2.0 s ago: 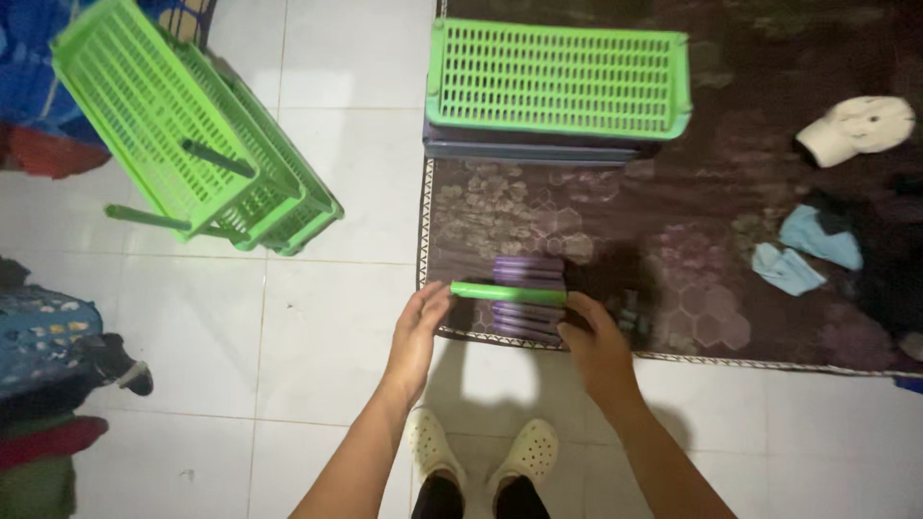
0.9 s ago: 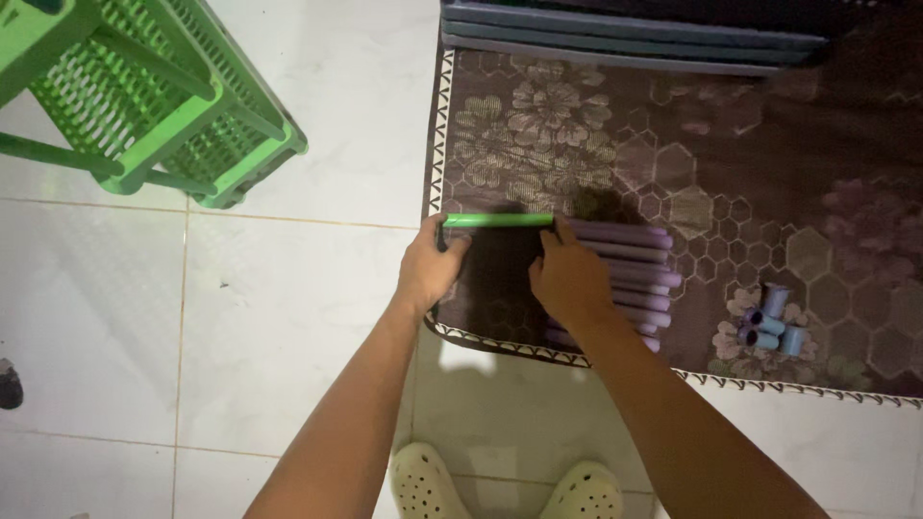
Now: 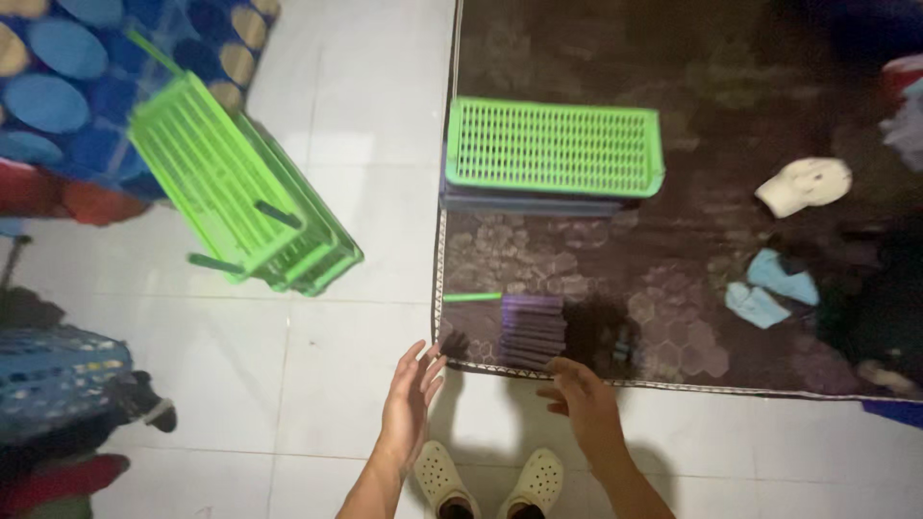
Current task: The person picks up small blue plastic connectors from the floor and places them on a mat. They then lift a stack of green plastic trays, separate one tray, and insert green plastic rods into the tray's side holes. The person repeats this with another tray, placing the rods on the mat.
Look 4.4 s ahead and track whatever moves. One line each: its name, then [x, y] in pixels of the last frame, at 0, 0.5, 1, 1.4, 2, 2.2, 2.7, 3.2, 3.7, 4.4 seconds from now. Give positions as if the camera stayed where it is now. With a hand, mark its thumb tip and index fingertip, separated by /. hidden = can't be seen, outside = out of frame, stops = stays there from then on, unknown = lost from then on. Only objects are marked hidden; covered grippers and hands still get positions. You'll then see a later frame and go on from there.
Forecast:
green plastic rod: [216, 264] [216, 264] [216, 264] [216, 264] [216, 264] [216, 264] [216, 264] [216, 264] [216, 264] [381, 190]
left hand: [412, 356]/[423, 339] [225, 476]/[332, 332] unknown
right hand: [565, 373]/[555, 362] outside/[826, 322] unknown

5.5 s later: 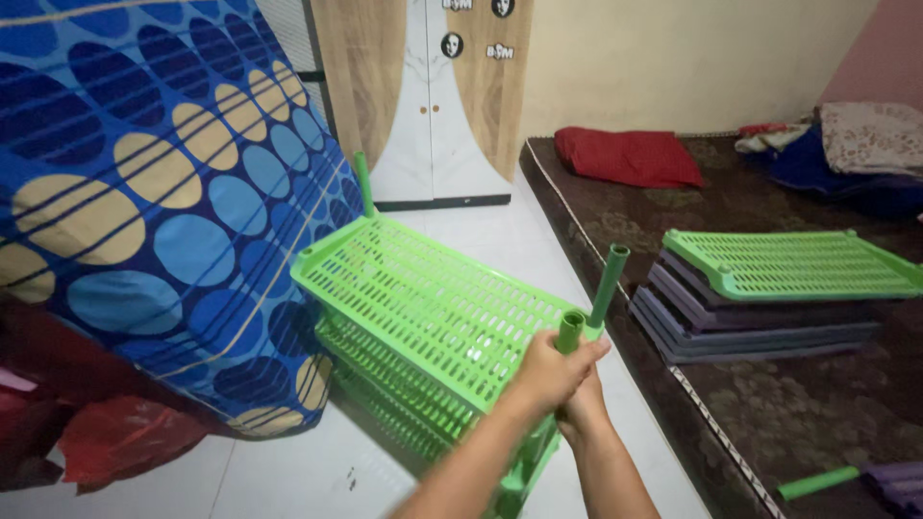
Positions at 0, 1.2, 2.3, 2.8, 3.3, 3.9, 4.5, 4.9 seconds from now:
green plastic rod: [565, 346] [509, 275] hidden hidden hidden hidden hidden hidden
left hand: [602, 339]/[586, 364] [445, 230]/[501, 258] unknown
right hand: [568, 344]/[550, 339] [600, 332]/[611, 344] unknown

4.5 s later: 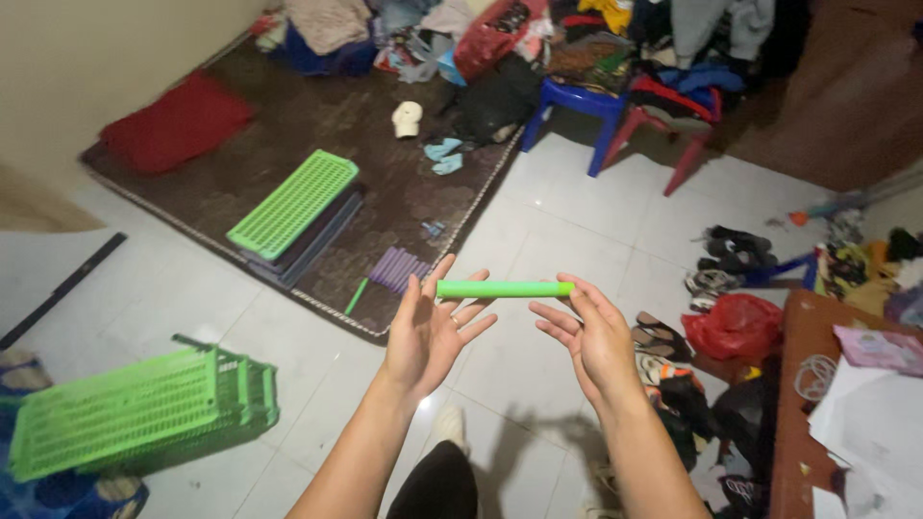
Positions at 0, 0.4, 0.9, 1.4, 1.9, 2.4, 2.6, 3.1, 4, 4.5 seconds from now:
green plastic rod: [505, 288] [554, 177] [599, 55] [543, 16] [429, 1] outside outside [317, 19] [324, 237] [334, 262]
left hand: [409, 275]/[453, 254] [473, 182]/[505, 181] [524, 89]/[537, 93] [480, 79]/[473, 83] [401, 73]/[383, 76] [370, 27]/[358, 27] [373, 17]/[357, 12] [311, 104]/[302, 109] [331, 275]/[327, 278] [339, 293]/[337, 293]
right hand: [578, 291]/[558, 278] [611, 218]/[595, 212] [625, 97]/[608, 99] [540, 56]/[522, 62] [438, 43]/[424, 54] [387, 35]/[374, 38] [371, 18]/[351, 16] [327, 51]/[319, 61] [349, 236]/[350, 239] [352, 259]/[350, 259]

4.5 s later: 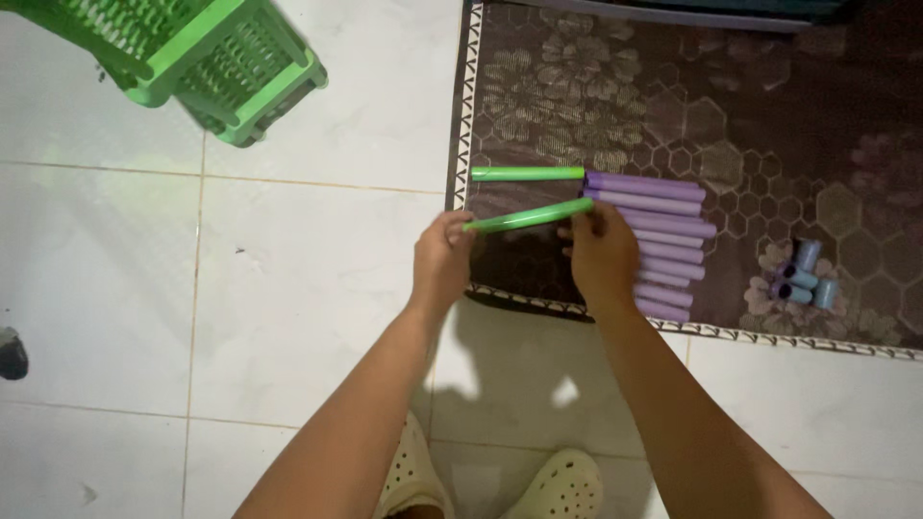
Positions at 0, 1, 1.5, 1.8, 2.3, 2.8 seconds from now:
left hand: [469, 229]/[471, 218] [475, 235]/[465, 217] [299, 66]/[453, 80] unknown
right hand: [578, 215]/[579, 205] [565, 255]/[579, 232] outside/[844, 100] unknown

